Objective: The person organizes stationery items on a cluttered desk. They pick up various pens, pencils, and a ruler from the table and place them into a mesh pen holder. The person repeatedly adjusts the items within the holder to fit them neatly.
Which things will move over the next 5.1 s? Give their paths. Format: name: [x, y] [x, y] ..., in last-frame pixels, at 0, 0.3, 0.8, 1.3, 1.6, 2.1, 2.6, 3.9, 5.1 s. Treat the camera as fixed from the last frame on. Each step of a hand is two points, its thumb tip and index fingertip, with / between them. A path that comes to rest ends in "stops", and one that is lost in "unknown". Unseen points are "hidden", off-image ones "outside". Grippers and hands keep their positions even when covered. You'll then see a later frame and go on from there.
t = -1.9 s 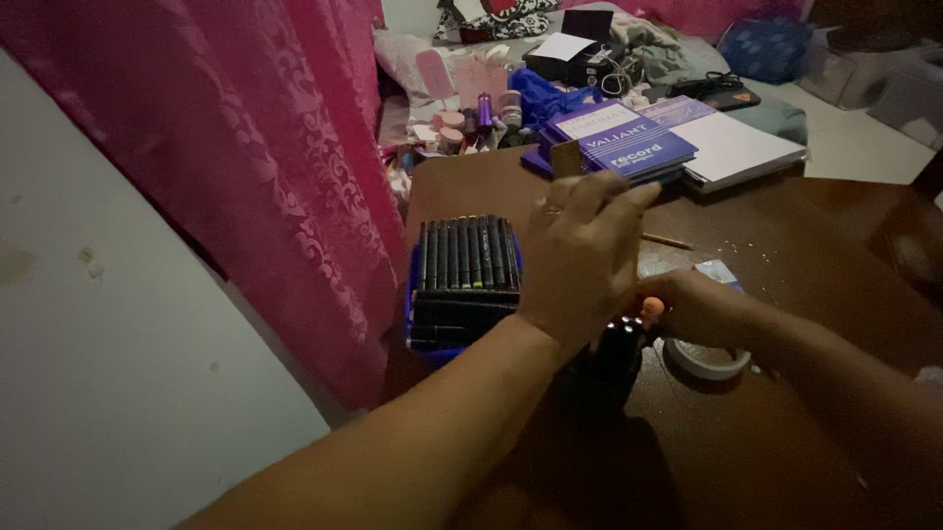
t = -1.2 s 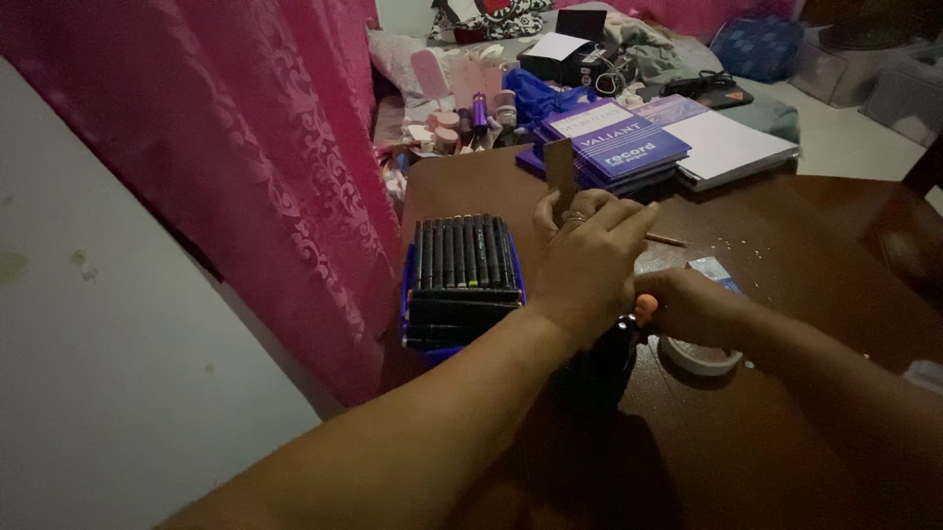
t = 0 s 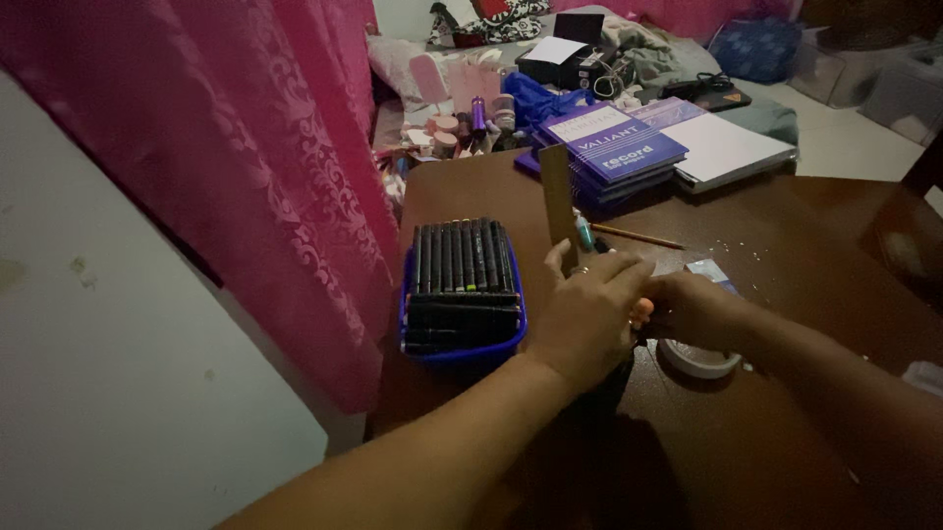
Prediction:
white marker with black cap: [606, 249] [606, 249] [606, 249] [606, 249] [606, 249] [606, 249] [606, 249] [635, 252] [629, 266]
left hand: [630, 309]/[652, 266] [629, 318]/[650, 278] [573, 319]/[586, 287] [518, 345]/[521, 314] [511, 346]/[516, 319] [513, 347]/[519, 320] [510, 345]/[513, 318] [513, 327]/[518, 302] [502, 347]/[509, 320]
right hand: [633, 335]/[632, 316] [641, 318]/[634, 305] [647, 296]/[647, 291] [631, 330]/[627, 321] [632, 330]/[620, 318] [634, 331]/[622, 317] [621, 346]/[609, 331] [634, 306]/[641, 279] [642, 281]/[638, 276]

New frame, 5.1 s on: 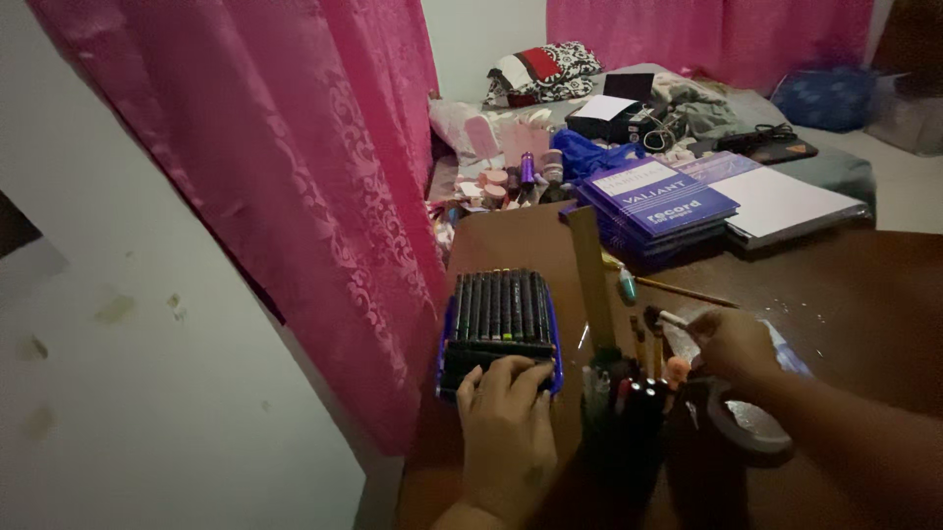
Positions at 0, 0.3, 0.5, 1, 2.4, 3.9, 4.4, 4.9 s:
white marker with black cap: [676, 321] [695, 327] [689, 312] [715, 254] [610, 391] [593, 396] stops
left hand: [542, 394]/[549, 368] [561, 402]/[565, 372] [567, 378]/[571, 353] [579, 351]/[584, 343] [591, 397]/[613, 375] [618, 425]/[594, 384] [639, 453]/[608, 360] [628, 442]/[595, 355]
right hand: [694, 337]/[691, 332] [721, 338]/[722, 330] [729, 327]/[723, 331] [785, 237]/[766, 261] [604, 351]/[610, 348] [699, 359]/[680, 317] [648, 437]/[628, 379] [638, 430]/[618, 379]

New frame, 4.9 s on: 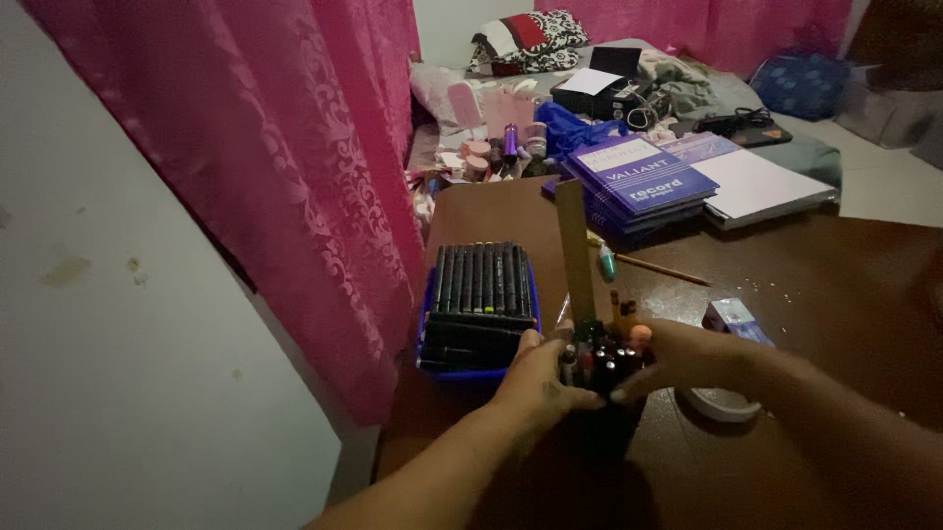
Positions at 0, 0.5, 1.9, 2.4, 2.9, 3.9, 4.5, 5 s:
slim gray pen: hidden hidden hidden hidden [673, 295] [662, 319] [638, 344] [627, 364]
left hand: [603, 410]/[574, 326] [591, 411]/[565, 324] [581, 412]/[548, 329] [587, 410]/[553, 331] [599, 411]/[564, 332] [600, 394]/[571, 353] [598, 395]/[570, 343] [604, 395]/[576, 352]
right hand: [613, 399]/[594, 350] [659, 354]/[633, 337] [614, 347]/[615, 316] [618, 332]/[632, 305] [673, 298]/[679, 274] [667, 276]/[670, 285] [648, 330]/[646, 315] [625, 356]/[627, 340]

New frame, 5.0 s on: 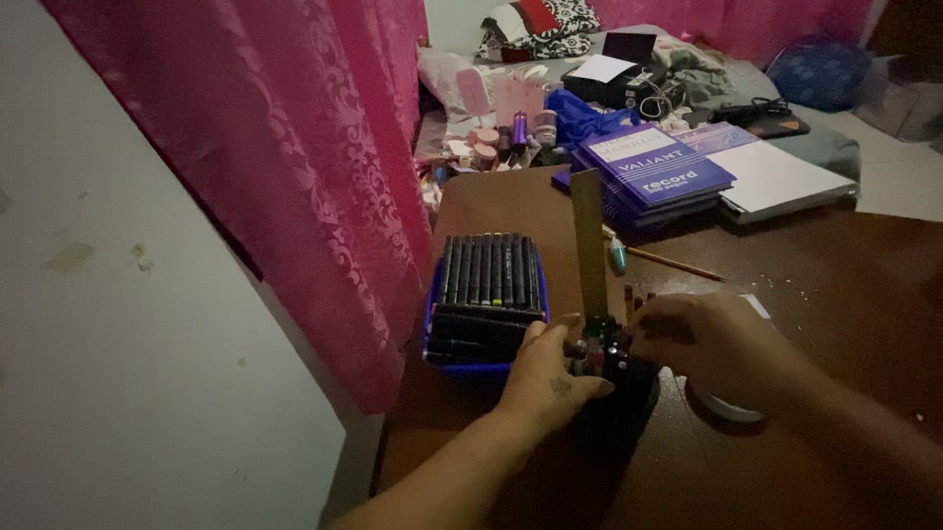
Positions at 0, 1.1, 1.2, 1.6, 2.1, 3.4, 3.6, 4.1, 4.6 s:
black mesh pen holder: [613, 397] [608, 387] [609, 388] [609, 390] [609, 380] [606, 331] [604, 325] stops
left hand: [612, 392]/[584, 347] [616, 428]/[595, 348] [619, 429]/[591, 345] [620, 426]/[597, 363] [619, 422]/[590, 361] [620, 376]/[586, 326] [617, 368]/[585, 322] [615, 363]/[589, 317] [612, 355]/[578, 307]
right hand: [634, 353]/[637, 337] [623, 376]/[624, 359] [620, 376]/[620, 362] [632, 392]/[631, 382] [628, 382]/[635, 372] [639, 326]/[635, 318] [634, 322]/[634, 314] [668, 290]/[659, 289] [690, 285]/[691, 271]

